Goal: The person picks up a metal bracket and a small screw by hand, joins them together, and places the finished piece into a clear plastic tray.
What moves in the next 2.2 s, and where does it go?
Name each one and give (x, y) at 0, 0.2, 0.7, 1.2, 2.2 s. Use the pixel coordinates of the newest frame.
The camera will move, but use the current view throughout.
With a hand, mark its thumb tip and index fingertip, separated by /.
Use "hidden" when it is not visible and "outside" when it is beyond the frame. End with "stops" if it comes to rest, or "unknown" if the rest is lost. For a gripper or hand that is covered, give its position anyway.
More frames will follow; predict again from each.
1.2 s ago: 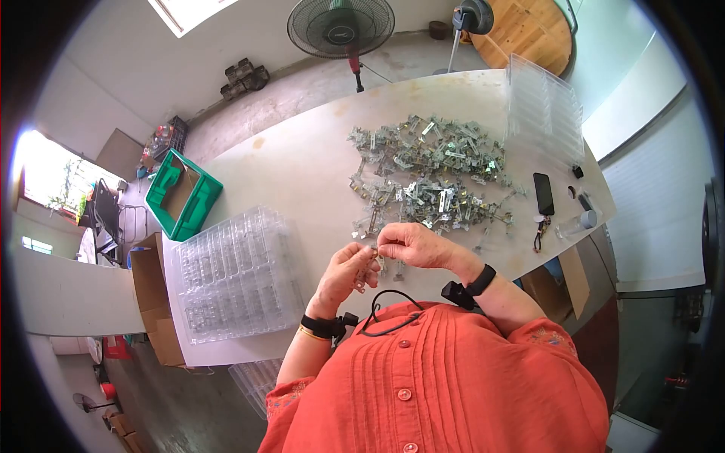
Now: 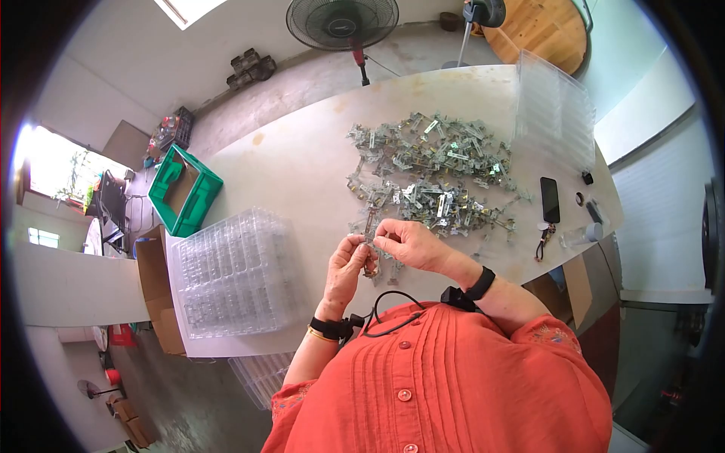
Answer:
left hand: (363, 246)/(366, 240) (361, 248)/(365, 242) (361, 260)/(360, 247) (361, 267)/(357, 258) (355, 255)/(355, 246)
right hand: (377, 242)/(382, 243) (376, 244)/(380, 242) (365, 254)/(364, 249) (361, 248)/(362, 242) (379, 247)/(380, 246)

